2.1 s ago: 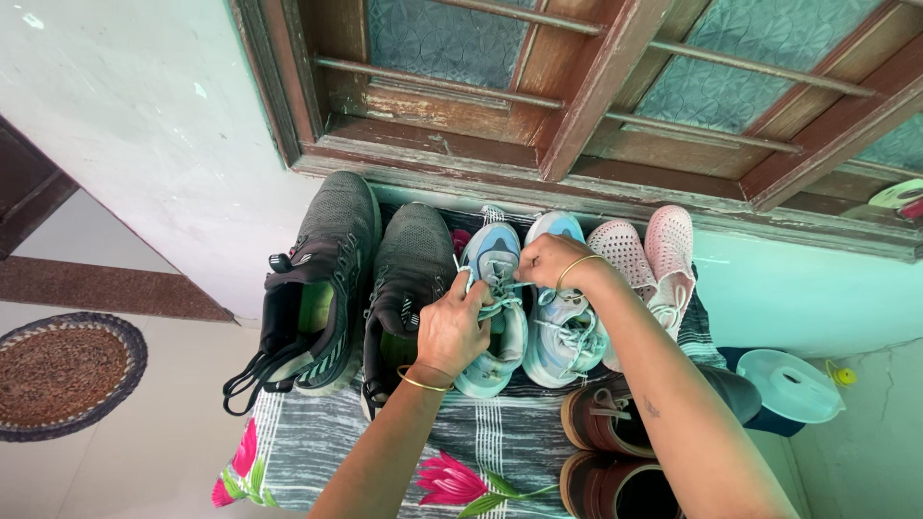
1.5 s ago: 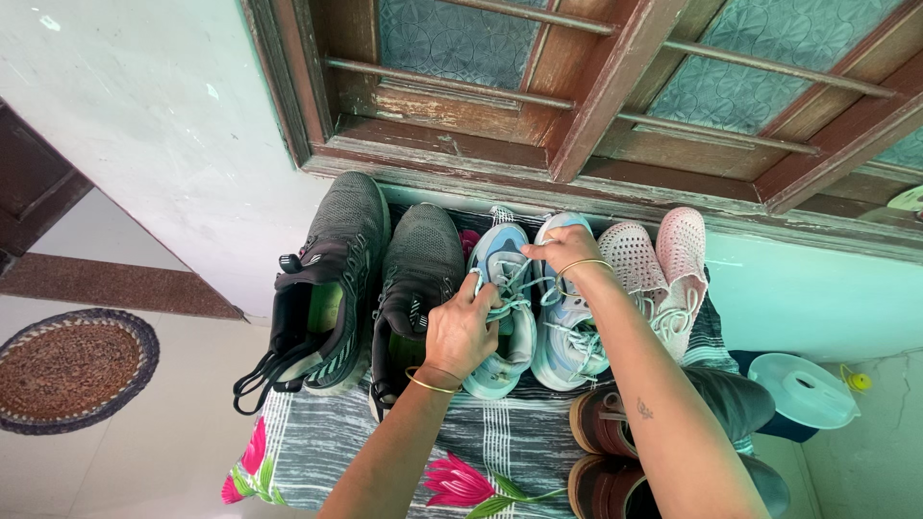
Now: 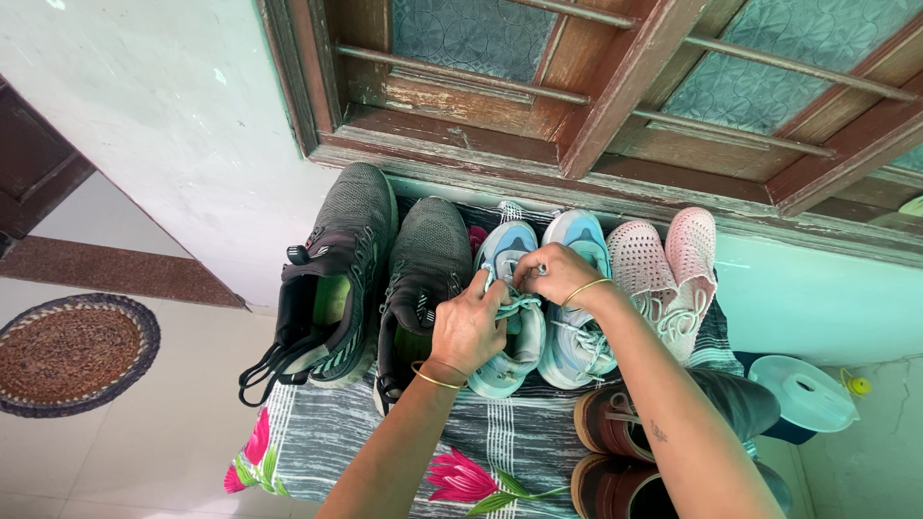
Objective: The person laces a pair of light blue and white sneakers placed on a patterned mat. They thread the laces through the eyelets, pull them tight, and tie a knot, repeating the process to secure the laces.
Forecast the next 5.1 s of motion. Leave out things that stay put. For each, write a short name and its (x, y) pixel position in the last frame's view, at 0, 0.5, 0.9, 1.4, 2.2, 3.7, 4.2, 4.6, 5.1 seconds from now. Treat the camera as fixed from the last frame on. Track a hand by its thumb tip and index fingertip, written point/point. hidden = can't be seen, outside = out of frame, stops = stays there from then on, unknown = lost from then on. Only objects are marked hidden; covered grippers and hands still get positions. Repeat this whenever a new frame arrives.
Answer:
pale blue-white shoelace: (513, 294) (513, 288) (512, 287) (508, 291) (516, 282) (528, 275) (524, 277) (518, 276) (515, 288)
left hand: (500, 318)/(502, 300) (495, 314)/(500, 291) (494, 310)/(496, 291) (501, 310)/(488, 280) (496, 312)/(496, 285) (494, 315)/(503, 289) (501, 323)/(502, 286) (499, 268)/(510, 256) (511, 273)/(508, 272)
right hand: (526, 290)/(518, 284) (527, 287)/(518, 285) (528, 287)/(515, 284) (528, 287)/(516, 285) (534, 271)/(526, 270) (543, 248)/(544, 235) (509, 311)/(527, 272) (514, 316)/(550, 262) (508, 311)/(541, 258)

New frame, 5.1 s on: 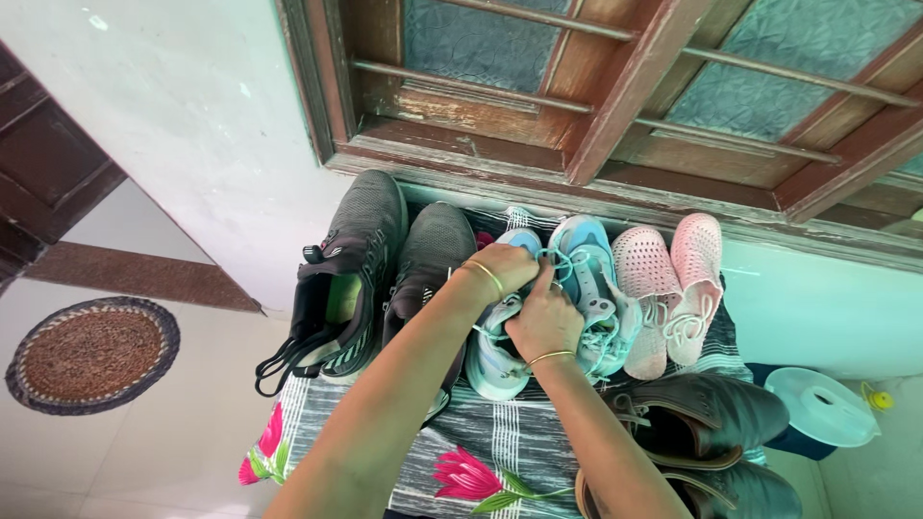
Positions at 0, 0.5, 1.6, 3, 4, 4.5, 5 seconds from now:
pale blue-white shoelace: (522, 288) (519, 285) (515, 285) (503, 271) (501, 278) (507, 272) (502, 250)
left hand: (519, 274)/(516, 273) (501, 269)/(501, 258) (517, 264)/(506, 259) (523, 279)/(502, 257) (502, 257)/(503, 265) (525, 283)/(511, 266) (517, 299)/(514, 279)
right hand: (514, 309)/(546, 257) (522, 314)/(551, 258) (525, 308)/(558, 255) (514, 275)/(513, 267) (513, 289)/(515, 281) (511, 259)/(511, 253) (518, 257)/(521, 250)

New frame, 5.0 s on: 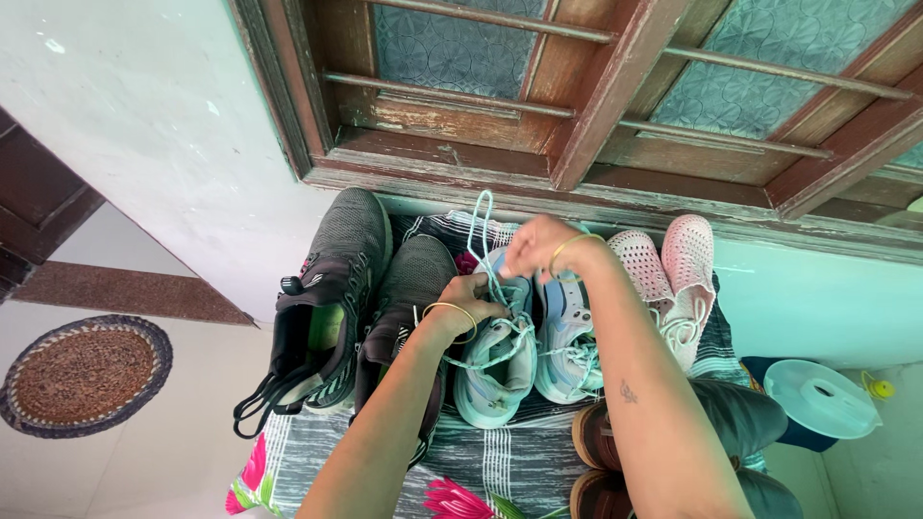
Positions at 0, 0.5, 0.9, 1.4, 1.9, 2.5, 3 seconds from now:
pale blue-white shoelace: (489, 267) (492, 282) (503, 262) (488, 287) (493, 249) (492, 291) (505, 308)
right hand: (506, 274)/(509, 266) (500, 300)/(504, 295) (497, 236)/(505, 239) (508, 308)/(505, 302) (485, 218)/(488, 219) (519, 302)/(513, 298) (525, 313)/(527, 311)

